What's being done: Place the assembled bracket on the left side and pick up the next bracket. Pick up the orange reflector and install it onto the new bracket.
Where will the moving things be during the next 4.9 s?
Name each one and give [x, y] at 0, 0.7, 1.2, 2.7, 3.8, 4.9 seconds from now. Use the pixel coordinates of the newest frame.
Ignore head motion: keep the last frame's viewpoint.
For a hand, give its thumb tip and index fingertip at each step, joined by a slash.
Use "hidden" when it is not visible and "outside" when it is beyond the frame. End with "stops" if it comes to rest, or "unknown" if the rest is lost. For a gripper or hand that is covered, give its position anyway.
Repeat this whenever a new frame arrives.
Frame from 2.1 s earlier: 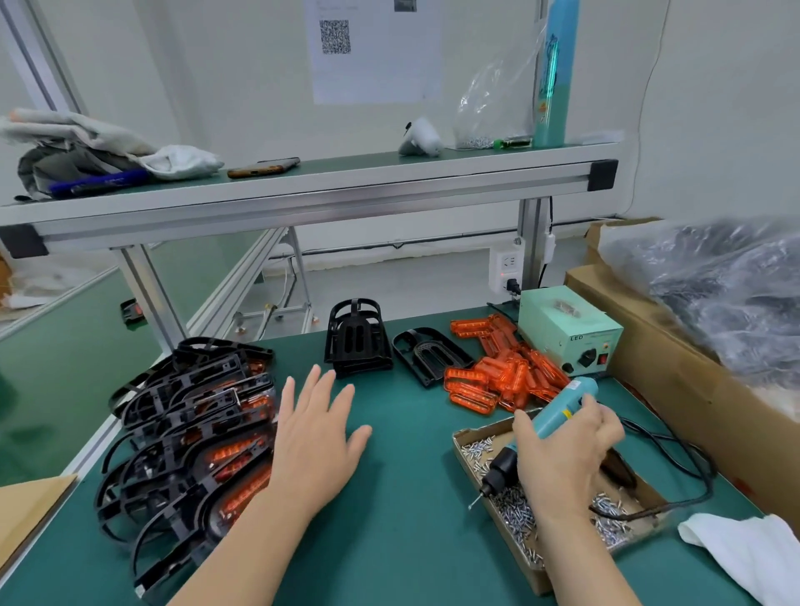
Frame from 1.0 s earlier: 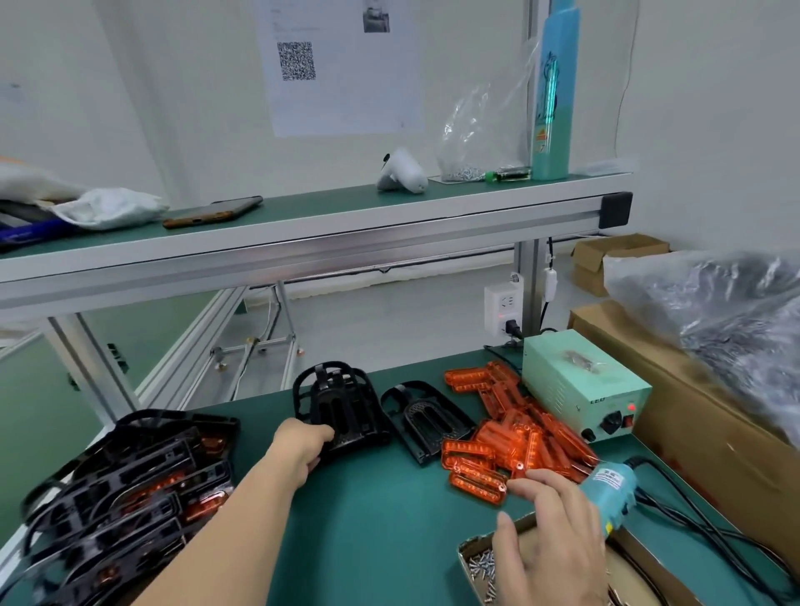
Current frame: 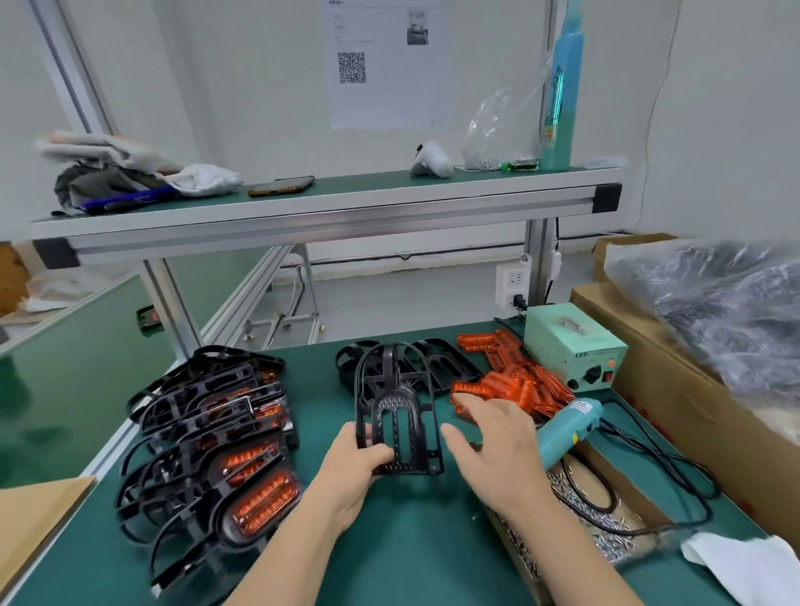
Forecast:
black plastic bracket: [396, 410] [375, 462] [386, 488] [381, 558] stops
orange reflector: [474, 407] [474, 407] [474, 407] [408, 450] [395, 467] [404, 466]
left hand: [391, 460]/[390, 440] [310, 465]/[319, 409] [397, 503]/[384, 442] [379, 439]/[389, 430] [382, 464]/[383, 467] [418, 484]/[412, 438]
right hand: [448, 422]/[455, 392] [411, 471]/[412, 460] [396, 528]/[409, 516] [394, 474]/[392, 433] [384, 462]/[396, 434] [410, 455]/[420, 450]

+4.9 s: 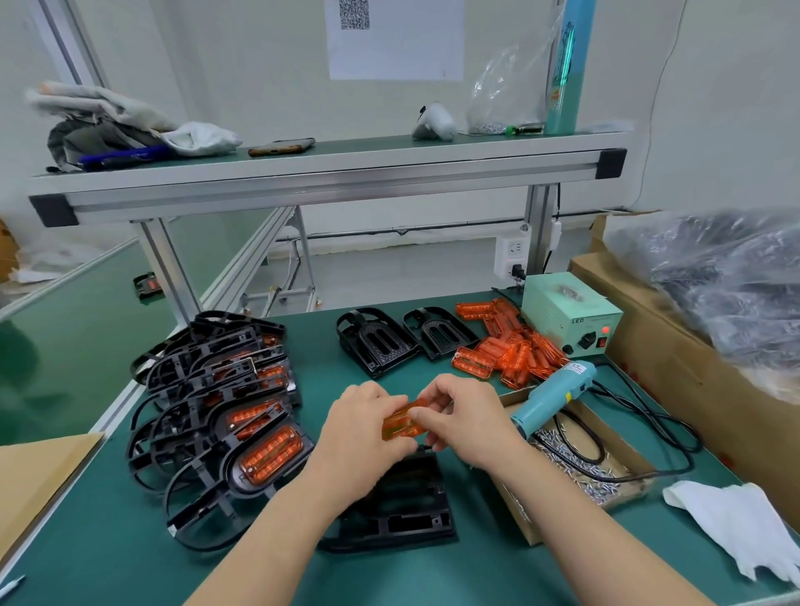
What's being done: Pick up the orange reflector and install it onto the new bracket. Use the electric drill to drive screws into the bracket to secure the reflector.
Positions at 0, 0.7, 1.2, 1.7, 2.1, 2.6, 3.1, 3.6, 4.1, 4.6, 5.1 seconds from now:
teal electric screwdriver: [549, 401] [539, 407] [540, 407] [554, 398] [549, 396] [539, 402] [557, 397] [573, 375] [568, 365] [557, 368] [547, 373]
black plastic bracket: [388, 504] [387, 508] [388, 509] [388, 509] [386, 506] [386, 504] [389, 504] [368, 496] stops
orange reflector: [405, 421] [419, 480] [422, 489] [418, 470] [416, 483] [417, 489] [422, 482] [409, 484] stops
small silver screw: hidden hidden hidden hidden hidden hidden hidden hidden [508, 426] [464, 431] [448, 427]
left hand: [419, 436]/[414, 395] [423, 497]/[426, 454] [428, 472]/[434, 451] [420, 478]/[416, 445] [416, 491]/[421, 468] [406, 482]/[411, 474] [418, 453]/[417, 453] [512, 452]/[516, 447] [501, 431]/[519, 425] [461, 446]/[461, 435] [449, 442]/[447, 431]
right hand: [411, 410]/[421, 406] [528, 390]/[560, 397] [522, 395]/[549, 406] [544, 367]/[537, 379] [532, 367]/[533, 373] [533, 360]/[510, 371] [539, 364]/[530, 368] [564, 336]/[543, 344] [548, 330]/[544, 332] [538, 331]/[546, 341] [533, 333]/[543, 341]

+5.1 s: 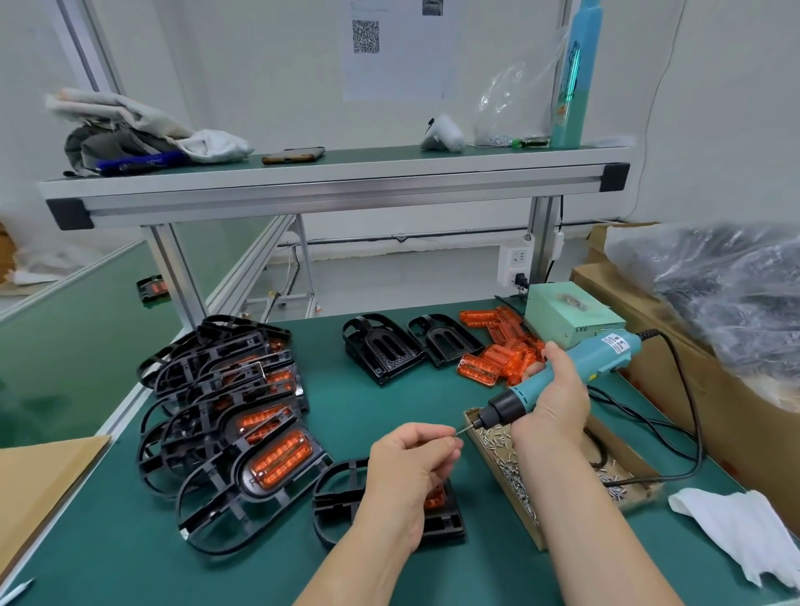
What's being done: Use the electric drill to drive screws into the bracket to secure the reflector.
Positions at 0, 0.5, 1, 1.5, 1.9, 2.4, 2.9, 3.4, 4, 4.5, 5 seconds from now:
teal electric screwdriver: [556, 380] [554, 380] [549, 390] [545, 371] [517, 367] [525, 365] [524, 367] [501, 369] [483, 372] [536, 353] [596, 382]
black plastic bracket: [375, 502] [375, 502] [375, 502] [375, 502] [390, 505] [389, 504] [390, 503] [391, 504] [391, 504] [391, 502] [379, 503]
orange reflector: [434, 497] [434, 497] [434, 497] [434, 497] [422, 492] [432, 492] [433, 487] [412, 499] stops
small silver screw: [459, 432] [457, 436] [450, 432] [443, 445] [437, 470] hidden hidden hidden hidden hidden hidden
left hand: [460, 448]/[458, 437] [458, 452]/[455, 441] [445, 443]/[448, 433] [425, 458]/[408, 409] [442, 488]/[430, 459] [435, 466]/[433, 477] [442, 476]/[437, 459] [447, 529]/[414, 439] [445, 524]/[425, 468] [449, 528]/[426, 468] [490, 451]/[494, 440]
right hand: [541, 340]/[550, 349] [534, 343]/[544, 352] [531, 357]/[543, 361] [521, 345]/[531, 352] [482, 350]/[494, 357] [491, 346]/[502, 353] [491, 351]/[498, 355] [465, 361]/[477, 371] [444, 372]/[458, 386] [496, 336]/[505, 339] [589, 346]/[587, 361]

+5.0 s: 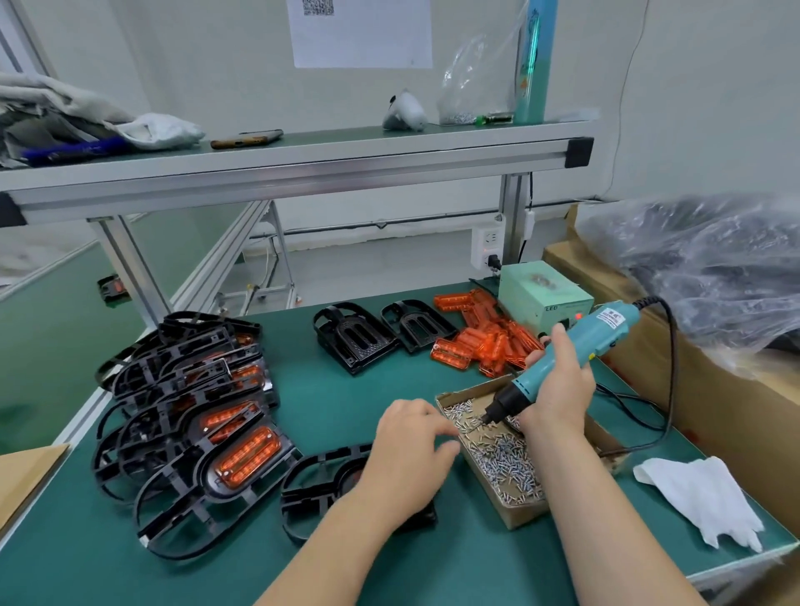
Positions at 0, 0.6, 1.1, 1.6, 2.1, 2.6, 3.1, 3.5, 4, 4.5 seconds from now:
teal electric screwdriver: [562, 360] [571, 363] [575, 357] [529, 369] [482, 392] [477, 358] [407, 336] [362, 352] [334, 356] [318, 365]
small silver screw: hidden hidden [476, 417] [427, 406] [398, 409] [379, 417] [359, 469] hidden hidden hidden
left hand: [459, 434]/[464, 424] [492, 427]/[489, 435] [471, 411]/[471, 407] [421, 412]/[418, 408] [386, 415]/[395, 416] [363, 460]/[323, 404] [380, 510]/[332, 435] [379, 513]/[332, 437] [381, 511]/[344, 443] [383, 511]/[355, 449]
right hand: [555, 324]/[553, 340] [555, 327]/[559, 337] [566, 320]/[566, 331] [520, 335]/[521, 347] [479, 355]/[481, 371] [465, 321]/[469, 331] [374, 322]/[386, 334] [326, 346]/[343, 358] [297, 368]/[317, 377] [287, 385]/[299, 388]

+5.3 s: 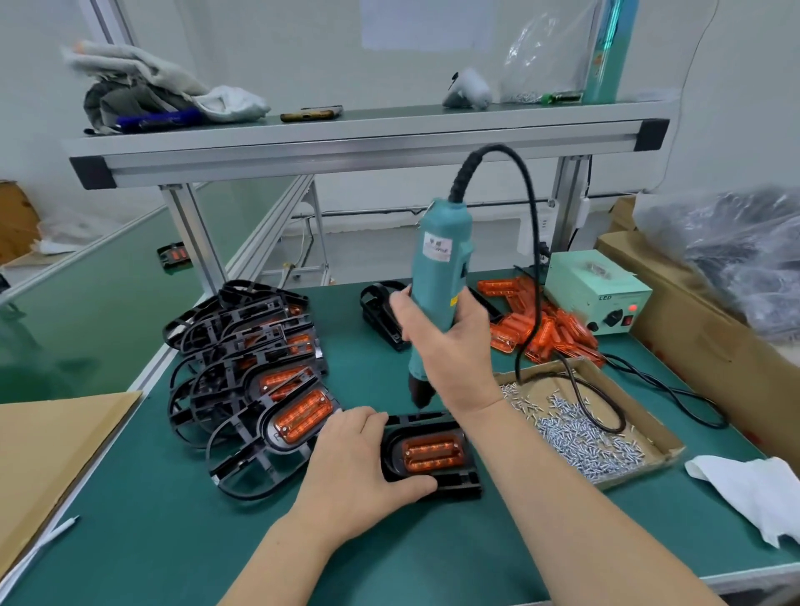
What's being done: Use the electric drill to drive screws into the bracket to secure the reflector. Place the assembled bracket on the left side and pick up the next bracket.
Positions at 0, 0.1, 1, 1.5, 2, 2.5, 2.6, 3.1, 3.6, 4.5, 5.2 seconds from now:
teal electric screwdriver: [436, 297] [488, 287] [562, 383] [565, 387] [564, 386] [561, 389] [561, 389] [564, 383] [576, 371] stops
black plastic bracket: [401, 459] [404, 458] [336, 443] [276, 437] [283, 450] [274, 454] stops
orange reflector: [432, 454] [432, 454] [374, 424] [315, 412] [316, 416] [305, 427] stops
black plastic bracket: [382, 311] [382, 311] [382, 311] [382, 311] [382, 311] [382, 311] [382, 311] [382, 311] [400, 300] [408, 331] [432, 313]
black plastic bracket: hidden hidden hidden hidden hidden hidden hidden hidden hidden [401, 345] [447, 343]
left hand: [435, 478]/[393, 417] [438, 477]/[396, 413] [393, 456]/[364, 384] [339, 446]/[325, 384] [359, 446]/[330, 404] [380, 436]/[359, 399] [400, 434]/[378, 399] [366, 434]/[382, 416] [369, 435]/[391, 415] [367, 445]/[391, 419] [369, 443]/[389, 405]
right hand: [397, 294]/[407, 307] [446, 275]/[456, 289] [541, 361]/[582, 361] [550, 367]/[609, 353] [554, 367]/[603, 345] [557, 361]/[579, 337] [556, 362]/[576, 338] [557, 354]/[571, 331] [416, 325]/[424, 306] [409, 384]/[426, 354] [441, 343]/[453, 317]

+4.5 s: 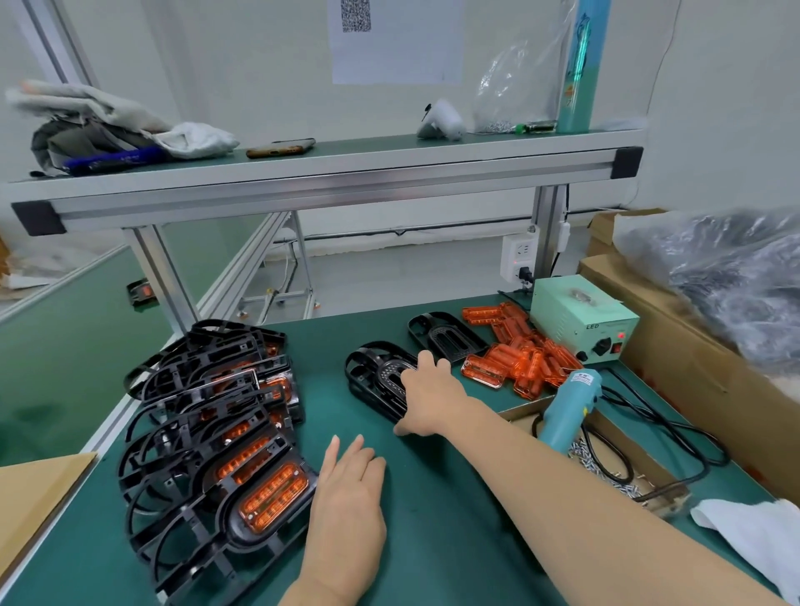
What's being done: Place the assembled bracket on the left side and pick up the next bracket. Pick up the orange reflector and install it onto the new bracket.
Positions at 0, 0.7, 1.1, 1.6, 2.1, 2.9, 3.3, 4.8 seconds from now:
black plastic bracket: [388, 377] [410, 358] [416, 403] [435, 484] [425, 506] [420, 529] stops
black plastic bracket: [379, 399] [428, 402] stops
orange reflector: [484, 371] [484, 371] [484, 371] [484, 371] [476, 370] [434, 380] [414, 421] [431, 439]
left hand: [348, 504]/[374, 472] [351, 501]/[371, 456] [403, 489]/[384, 385] [458, 532]/[413, 403] [456, 557]/[419, 438] [425, 435]/[385, 379] [424, 445]/[410, 392] [465, 477]/[422, 399]
right hand: [393, 429]/[411, 394] [425, 384]/[437, 355] [430, 371]/[425, 377] [424, 397]/[435, 420] [486, 379]/[479, 364] [459, 383]/[463, 388] [451, 423]/[452, 431] [439, 431]/[431, 424]

